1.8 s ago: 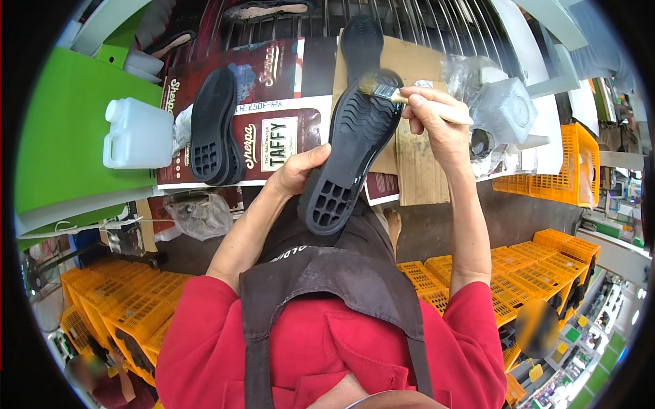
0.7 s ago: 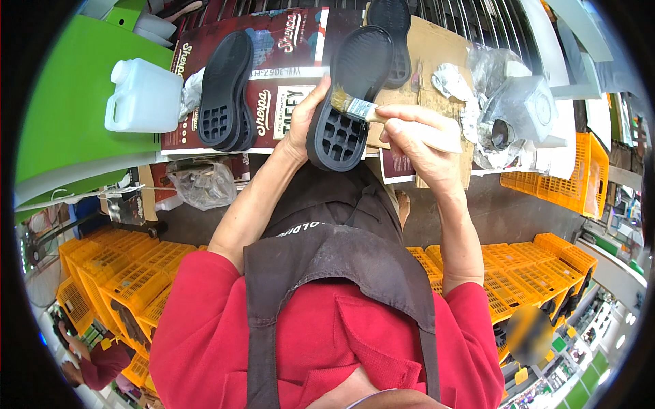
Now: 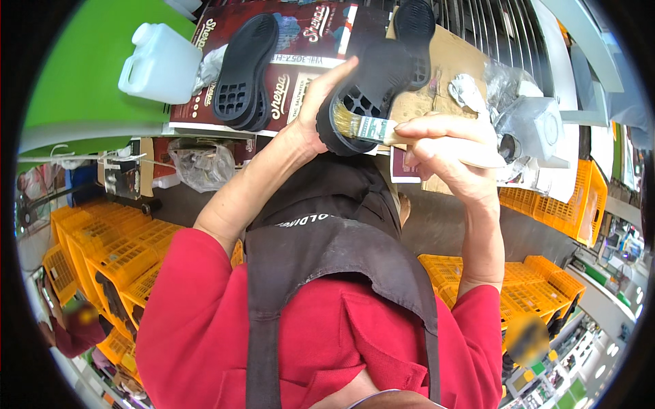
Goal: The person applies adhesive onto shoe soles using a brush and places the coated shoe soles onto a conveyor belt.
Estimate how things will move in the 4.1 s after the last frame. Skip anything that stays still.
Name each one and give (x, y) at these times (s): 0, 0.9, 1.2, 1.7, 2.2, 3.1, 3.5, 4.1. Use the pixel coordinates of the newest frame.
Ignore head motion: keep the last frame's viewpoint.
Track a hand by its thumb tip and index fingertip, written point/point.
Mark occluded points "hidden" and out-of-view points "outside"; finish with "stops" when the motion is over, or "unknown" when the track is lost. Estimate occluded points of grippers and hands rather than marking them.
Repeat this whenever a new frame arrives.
black rubber shoe sole: (366, 94) (374, 142) (364, 130) (368, 125) (364, 138) (362, 115) (354, 107) (355, 116)
white-handled glue brush: (414, 137) (403, 141) (442, 147) (439, 143) (472, 138) (427, 141) (392, 149) (393, 136)
left hand: (349, 60)/(386, 70) (372, 110)/(394, 129) (347, 96)/(366, 125) (348, 80)/(388, 123) (341, 89)/(380, 130) (351, 103)/(366, 118) (317, 82)/(357, 94) (326, 86)/(362, 98)
right hand: (419, 151)/(405, 141) (434, 155)/(416, 141) (450, 160)/(439, 153) (450, 177)/(441, 162) (469, 150)/(463, 134) (424, 126)/(412, 135) (382, 170)/(373, 147) (392, 157)/(380, 138)

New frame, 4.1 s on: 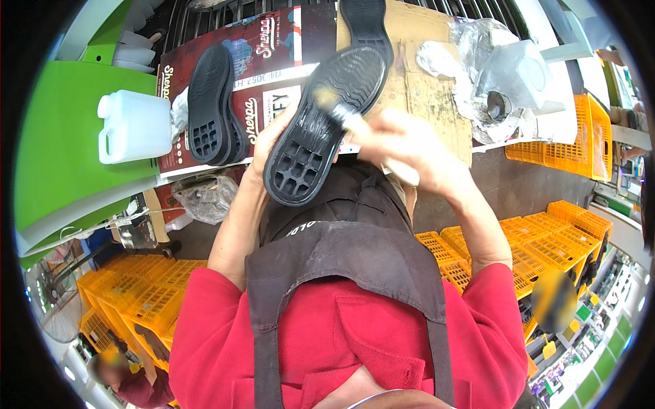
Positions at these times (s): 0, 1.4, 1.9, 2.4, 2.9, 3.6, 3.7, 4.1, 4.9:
black rubber shoe sole: (324, 123) (316, 116) (312, 104) (316, 107) (320, 105) (329, 113) (332, 111) hidden hidden
white-handled glue brush: (366, 133) (369, 132) (340, 197) (364, 95) (350, 141) (473, 112) (481, 113) (525, 130) (436, 111)
left hand: (286, 102)/(325, 103) (282, 105)/(316, 104) (271, 93)/(312, 96) (279, 99)/(313, 93) (274, 93)/(312, 90) (291, 113)/(332, 110) (294, 114)/(337, 112) unknown
right hand: (371, 154)/(353, 139) (363, 144)/(352, 132) (337, 211)/(324, 203) (359, 107)/(346, 90) (357, 160)/(336, 153) (485, 115)/(472, 103) (496, 118)/(484, 106) (543, 148)/(536, 136) (441, 121)/(435, 104)

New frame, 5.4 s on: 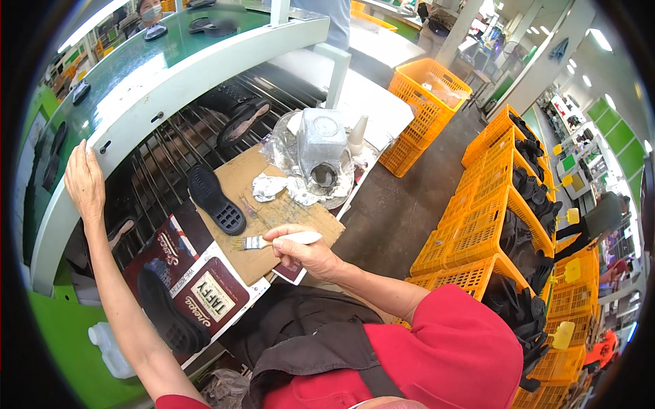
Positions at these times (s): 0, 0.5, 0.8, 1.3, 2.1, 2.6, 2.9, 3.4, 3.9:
white-handled glue brush: (276, 241) (278, 237) (278, 232) (292, 223) (300, 214) (290, 202) (291, 196) (274, 207) (267, 209)
left hand: (87, 152)/(79, 142) (90, 158)/(82, 147) (90, 157)/(82, 145) (92, 160)/(82, 146) (101, 158)/(82, 145) (101, 155)/(83, 145) (107, 157)/(84, 145) (117, 157)/(101, 144) (118, 157)/(95, 143)
right hand: (276, 242)/(266, 239) (280, 237)/(271, 233) (283, 230)/(274, 227) (296, 222)/(286, 220) (301, 211)/(294, 209) (300, 199)/(291, 196) (302, 191)/(294, 190) (287, 202)/(277, 199) (276, 208)/(265, 203)

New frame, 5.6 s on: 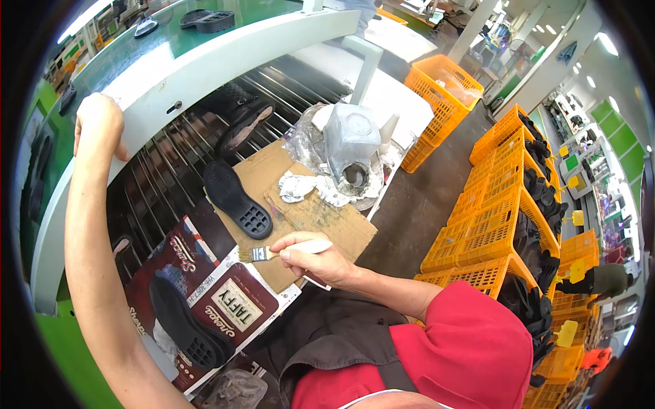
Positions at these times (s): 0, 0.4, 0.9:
white-handled glue brush: (285, 251) (285, 253) (208, 98)
right hand: (283, 253)/(273, 252) (285, 254)/(274, 252) (192, 107)/(171, 97)

